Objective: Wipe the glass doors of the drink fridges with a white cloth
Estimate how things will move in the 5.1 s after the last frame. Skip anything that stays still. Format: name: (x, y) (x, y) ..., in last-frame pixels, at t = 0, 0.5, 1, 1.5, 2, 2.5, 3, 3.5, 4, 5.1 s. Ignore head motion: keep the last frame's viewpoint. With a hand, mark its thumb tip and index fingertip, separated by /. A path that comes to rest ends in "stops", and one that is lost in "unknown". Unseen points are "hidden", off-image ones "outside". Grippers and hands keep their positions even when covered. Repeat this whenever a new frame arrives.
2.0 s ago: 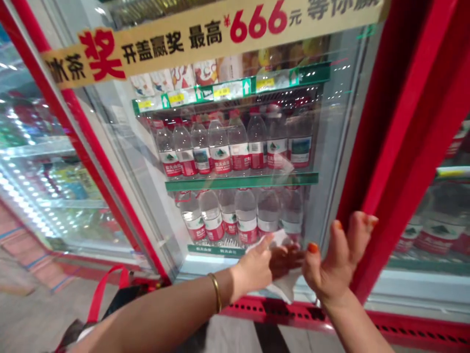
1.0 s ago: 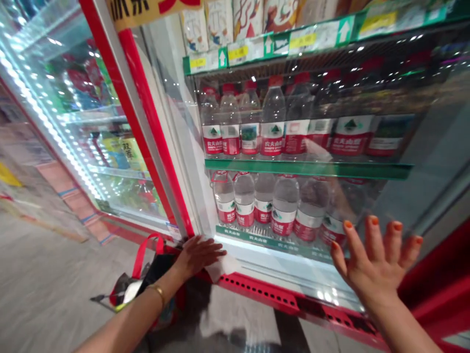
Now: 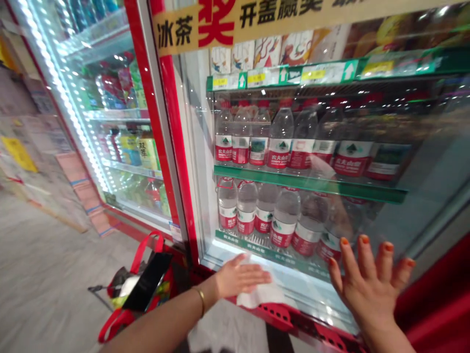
white cloth: (258, 290) (288, 266) (276, 269) (382, 210) (345, 219) (329, 244) (295, 277) (329, 276) (386, 238) (239, 110)
left hand: (262, 274)/(279, 272) (268, 257)/(290, 250) (262, 262)/(265, 223) (239, 223)/(242, 203) (229, 242)/(226, 230) (236, 246)/(227, 228) (233, 245)/(227, 229) (229, 247)/(227, 229) (230, 239)/(228, 225) (209, 236)/(204, 217)
right hand: (327, 255)/(341, 240) (327, 255)/(342, 241) (264, 305)/(278, 263) (323, 234)/(369, 212) (284, 238)/(319, 220) (280, 260)/(304, 242) (269, 291)/(278, 267) (297, 286)/(311, 270) (302, 242)/(335, 225) (213, 155)/(217, 115)

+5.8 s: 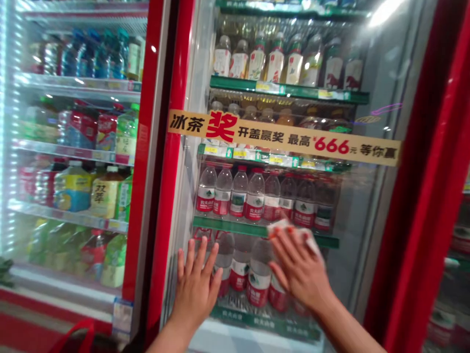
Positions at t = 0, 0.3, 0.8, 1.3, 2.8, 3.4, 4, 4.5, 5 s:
white cloth: (297, 239) (284, 306) (244, 324) hidden (274, 171) (385, 97) (388, 6) outside outside
left hand: (215, 264)/(216, 244) (215, 275)/(215, 255) (206, 303)/(210, 284) (202, 311)/(209, 285) (217, 166)/(211, 134) (218, 111)/(203, 67) (225, 53)/(225, 38) (240, 36)/(238, 13) (247, 26)/outside
right hand: (273, 261)/(273, 238) (282, 315)/(271, 294) (236, 347)/(228, 325) outside (269, 184)/(257, 161) (336, 103)/(355, 75) (341, 5)/outside outside outside

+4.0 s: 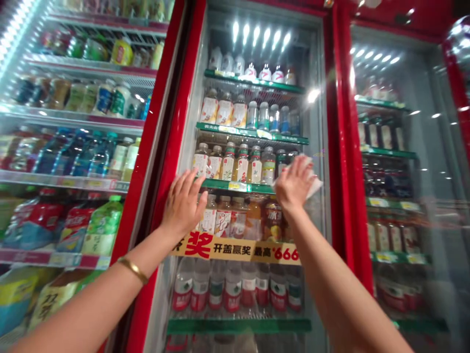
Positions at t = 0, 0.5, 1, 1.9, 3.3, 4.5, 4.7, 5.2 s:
white cloth: (303, 180) (284, 158) (286, 141) (275, 106) (278, 99) (287, 53) (297, 41) (313, 32)
left hand: (205, 196)/(205, 180) (216, 181)/(215, 163) (221, 169)/(221, 147) (228, 110)/(228, 82) (226, 96)/(228, 69) (231, 75)/(230, 46) (230, 69)/(230, 48) (236, 64)/(235, 36)
right hand: (278, 174)/(286, 157) (266, 158)/(274, 143) (268, 147)/(273, 134) (264, 121)/(269, 101) (269, 113)/(272, 90) (276, 65)/(281, 46) (282, 57)/(286, 40) (298, 27)/(307, 29)

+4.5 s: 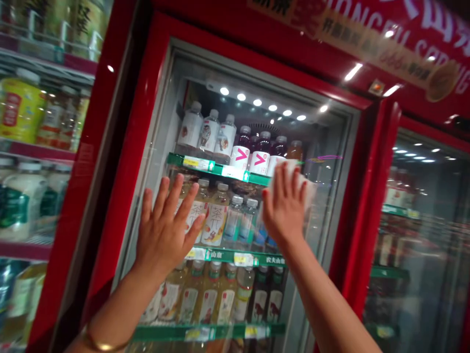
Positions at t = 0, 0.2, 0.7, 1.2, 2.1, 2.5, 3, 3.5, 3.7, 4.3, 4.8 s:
white cloth: (295, 191) (314, 172) (343, 153) (336, 144) (302, 144) (289, 107) (315, 119) (328, 202) (243, 213) (251, 276) (255, 289)
left hand: (199, 217)/(198, 188) (198, 212)/(199, 184) (210, 197)/(211, 165) (208, 198)/(211, 168) (214, 161)/(216, 124) (212, 161)/(199, 117) (198, 156)/(197, 122) (171, 233)/(172, 204) (169, 248)/(168, 222) (173, 274)/(167, 249) (168, 291)/(161, 267)
right hand: (275, 196)/(289, 172) (286, 183)/(298, 156) (322, 144)/(335, 129) (311, 120)/(333, 105) (261, 154)/(271, 126) (244, 112)/(251, 85) (283, 106)/(295, 87) (287, 199)/(305, 177) (231, 226)/(241, 199) (235, 290)/(236, 265) (237, 302)/(239, 277)

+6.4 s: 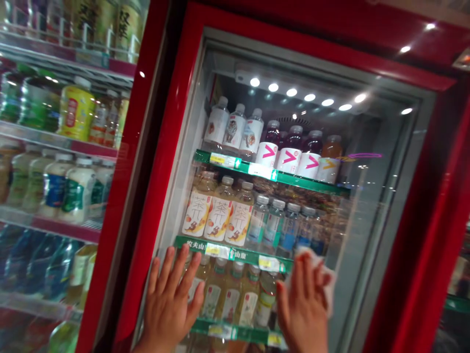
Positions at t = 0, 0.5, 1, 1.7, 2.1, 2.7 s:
white cloth: (314, 277) (349, 286) (351, 292) (267, 253) (296, 240) (256, 260)
right hand: (274, 280)/(291, 256) (305, 277)/(329, 256) (311, 278)/(340, 261) (235, 261)/(250, 233) (255, 251)/(275, 226) (226, 274)/(231, 240)

